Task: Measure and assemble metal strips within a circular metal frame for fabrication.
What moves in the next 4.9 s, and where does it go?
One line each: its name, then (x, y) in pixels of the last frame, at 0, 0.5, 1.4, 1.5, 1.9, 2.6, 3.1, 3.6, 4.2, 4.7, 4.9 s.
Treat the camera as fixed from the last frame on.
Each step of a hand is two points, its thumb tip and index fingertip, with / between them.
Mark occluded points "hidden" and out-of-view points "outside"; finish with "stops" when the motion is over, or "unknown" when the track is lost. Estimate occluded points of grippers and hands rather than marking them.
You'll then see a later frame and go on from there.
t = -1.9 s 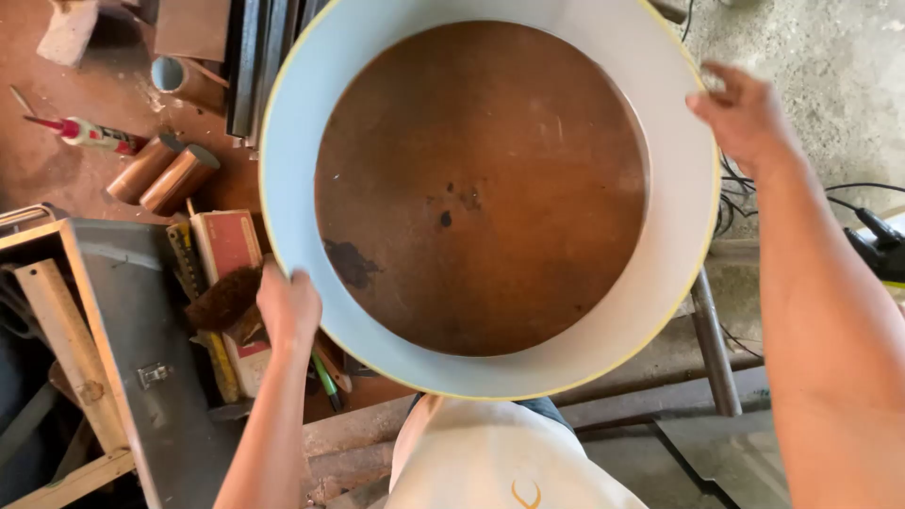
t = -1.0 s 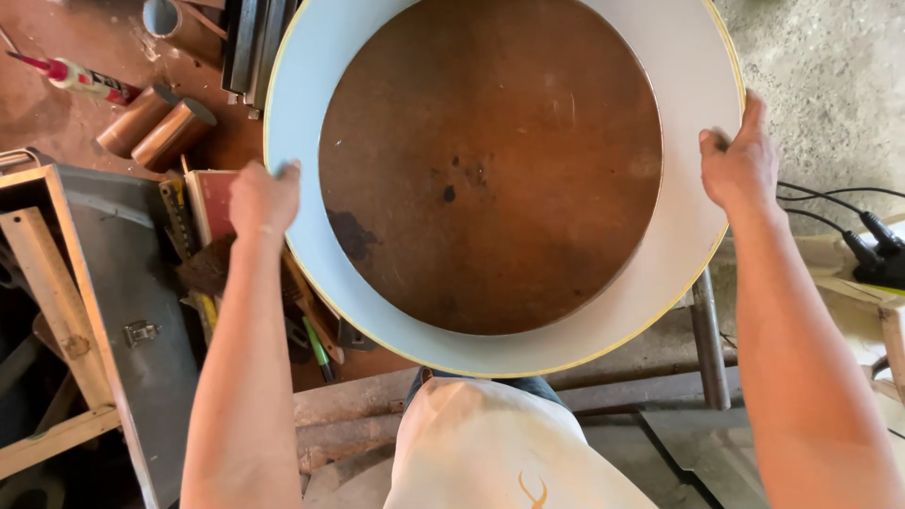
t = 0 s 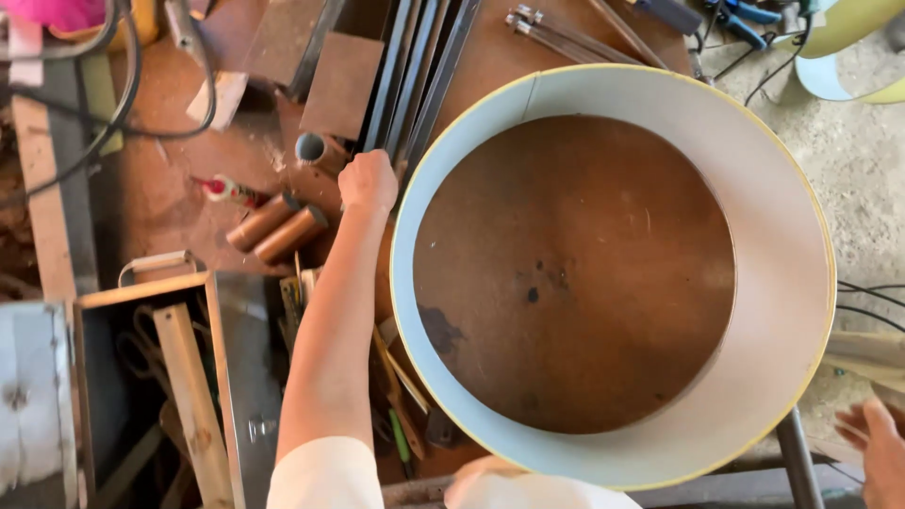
pair of steel strips joined by a welded nut: (407, 64) (406, 53) (398, 62) (398, 62) (392, 50) (467, 165) (596, 268) (593, 265) (601, 264) (623, 272) (618, 274)
left hand: (393, 165)/(384, 172) (396, 158)/(396, 167) (381, 141)/(371, 144) (388, 142)/(372, 135) (361, 110)/(358, 111) (479, 334)/(469, 326) (640, 412)/(621, 406) (639, 396)/(621, 397) (644, 413)/(620, 425) (692, 467)/(665, 475) (686, 461)/(657, 473)
right hand: (868, 404)/(857, 407) (791, 454)/(789, 459) (801, 440)/(799, 441) (797, 439)/(795, 439) (796, 441)/(793, 443) (732, 349)/(721, 332) (663, 401)/(644, 384) (669, 391)/(653, 373) (674, 386)/(661, 383) (681, 391)/(668, 396) (672, 378)/(664, 384)

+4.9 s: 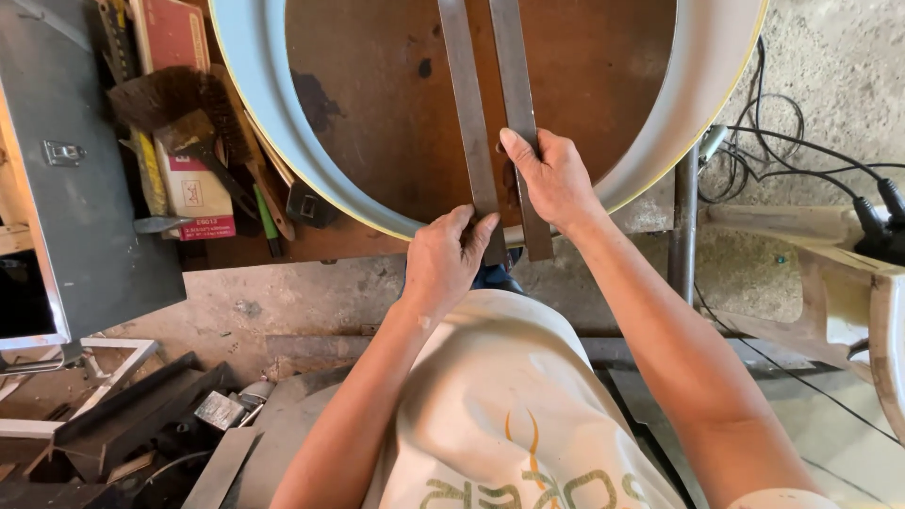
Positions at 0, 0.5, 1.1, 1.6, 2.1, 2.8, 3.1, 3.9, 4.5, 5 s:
large sheet-metal ring with yellow rim: (486, 25) (486, 25) (486, 25) (486, 25) (486, 25) (486, 25) (486, 25) (467, 15) (471, 6) (471, 6)
pair of steel strips joined by a welded nut: (474, 3) outside outside outside outside outside stops
black tape measure with yellow blade: (311, 205) (311, 205) (311, 205) (311, 205) (311, 205) (311, 205) (311, 205) (311, 205) (339, 234) (362, 258)
left hand: (494, 220)/(467, 234) (492, 217)/(467, 231) (496, 217)/(468, 234) (482, 191)/(452, 193) (499, 217)/(474, 227) (328, 222)/(286, 190) (322, 213)/(295, 173) (220, 52)/(194, 16) (319, 211)/(318, 179) (305, 260)/(321, 210)
right hand: (506, 135)/(509, 159) (507, 133)/(505, 156) (506, 139)/(516, 160) (509, 182)/(536, 185) (511, 181)/(523, 167) (676, 154)/(672, 153) (631, 206)/(647, 202) (669, 168)/(702, 139) (744, 158)/(745, 148) (342, 231)/(347, 212)

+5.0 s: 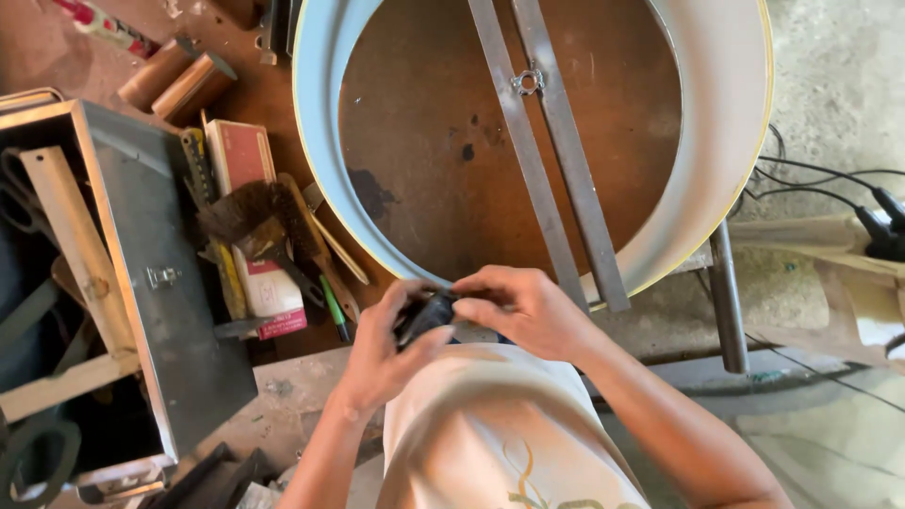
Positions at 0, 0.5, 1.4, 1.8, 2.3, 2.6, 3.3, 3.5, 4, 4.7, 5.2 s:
black tape measure with yellow blade: (424, 317) (331, 270) (566, 159) (542, 156) (632, 124) (649, 119) (644, 122) (643, 124) (640, 127) (641, 136) (621, 143)
left hand: (439, 333)/(432, 283) (348, 269)/(346, 248) (296, 196)/(305, 198) (306, 181)/(309, 178) (311, 187)/(316, 188) (313, 189)/(317, 190) (310, 191)/(311, 194) (311, 192)/(315, 196) (311, 195)/(314, 198) (309, 191)/(311, 193) (324, 67)/(305, 47)
right hand: (465, 301)/(459, 283) (502, 201)/(505, 199) (464, 136)/(483, 145) (450, 127)/(466, 138) (533, 89)/(558, 101) (563, 85)/(600, 93) (559, 88)/(594, 98) (563, 90)/(597, 100) (563, 91)/(597, 101) (563, 99)/(596, 109) (587, 41)/(576, 60)

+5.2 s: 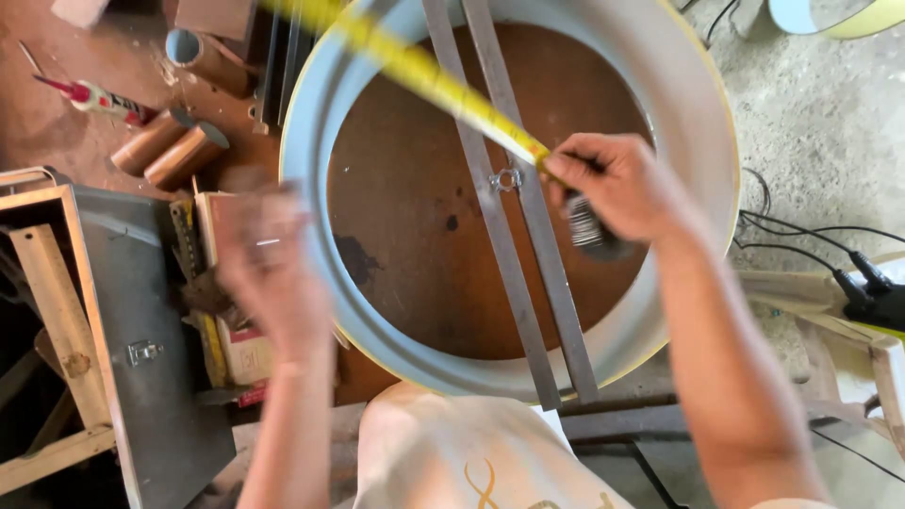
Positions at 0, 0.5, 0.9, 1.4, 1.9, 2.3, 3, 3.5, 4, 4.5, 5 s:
large sheet-metal ring with yellow rim: (508, 184) (508, 184) (508, 184) (508, 184) (508, 184) (508, 184) (508, 184) (487, 180) (488, 190) stops
black tape measure with yellow blade: (597, 229) (461, 245) (413, 220) (421, 216) (424, 216) (427, 218) (427, 215) (411, 223) (429, 227) (607, 297) (622, 218)
left hand: (292, 207)/(276, 183) (491, 243)/(481, 217) (441, 231)/(434, 217) (447, 226)/(440, 216) (448, 226)/(443, 214) (447, 225)/(445, 215) (445, 221)/(440, 210) (434, 224)/(429, 210) (457, 231)/(450, 213) (375, 282)/(375, 279) (279, 271)/(276, 267)
right hand: (548, 164)/(541, 177) (533, 194)/(521, 198) (683, 145)/(684, 140) (707, 124)/(709, 118) (712, 125)/(713, 121) (717, 124)/(718, 119) (714, 126)/(717, 120) (706, 153)/(728, 138) (635, 265)/(636, 259) (554, 247)/(548, 262) (542, 202)/(558, 209)

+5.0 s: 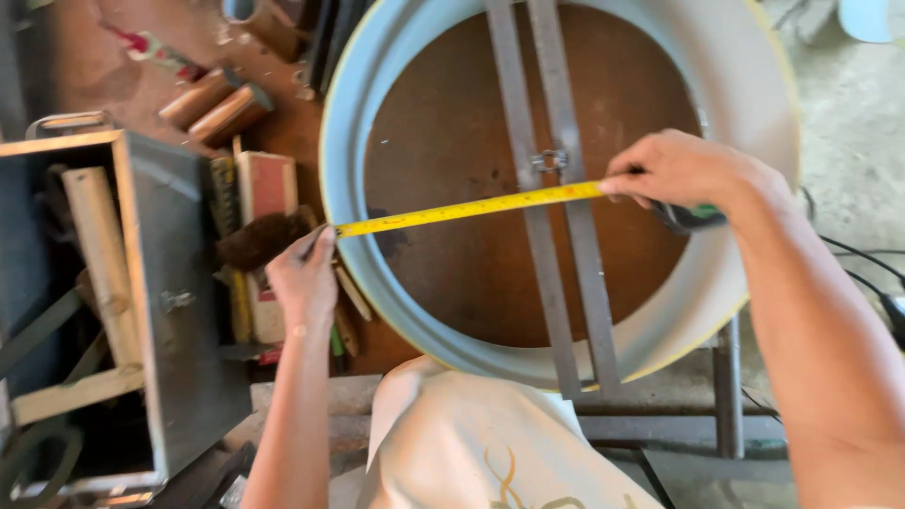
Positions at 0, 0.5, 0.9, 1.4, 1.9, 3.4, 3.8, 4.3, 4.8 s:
black tape measure with yellow blade: (687, 211) (676, 207) (681, 220) (556, 230) (468, 224) (458, 207) stops
left hand: (328, 229)/(324, 226) (327, 230)/(325, 233) (294, 219)/(295, 217) (590, 232)/(567, 186) (493, 235)/(484, 213) (478, 220)/(470, 196) stops
right hand: (603, 187)/(617, 197) (594, 181)/(609, 186) (594, 193)/(612, 204) (612, 179)/(582, 192) (624, 196)/(611, 209) (594, 389)/(622, 386) stops

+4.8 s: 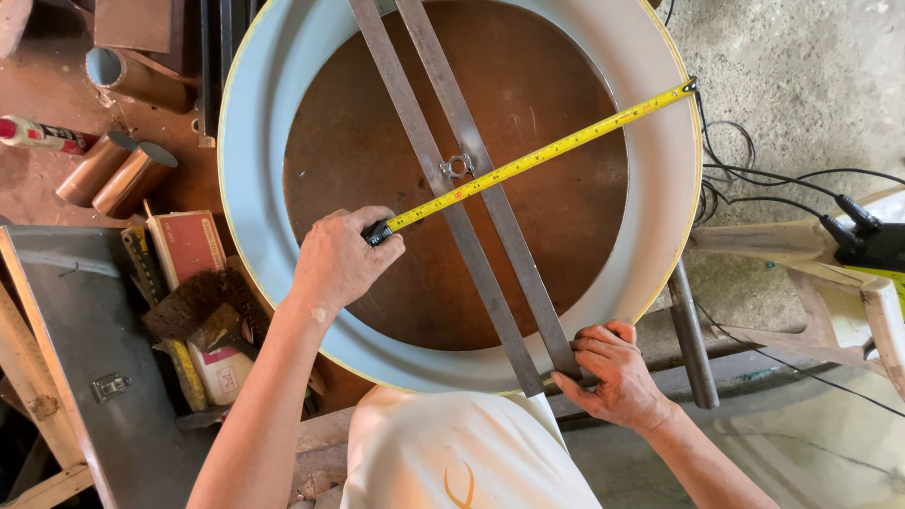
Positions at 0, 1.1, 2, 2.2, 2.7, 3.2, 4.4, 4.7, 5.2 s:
black tape measure with yellow blade: (376, 232) (370, 223) (430, 251) (513, 289) (635, 237) (595, 186) (584, 170) stops
left hand: (397, 240)/(387, 217) (392, 234)/(381, 209) (457, 257)/(454, 235) (537, 290)/(525, 255) (197, 281)/(210, 275) (248, 273)/(250, 269) (252, 281)/(258, 282) stops
right hand: (556, 376)/(576, 369) (554, 383)/(577, 369) (573, 306)/(584, 260) (537, 244)/(515, 237) (539, 212)/(566, 232) (507, 181)/(541, 184) (493, 172)/(530, 165) (494, 177)/(531, 171) (494, 178)/(532, 175)

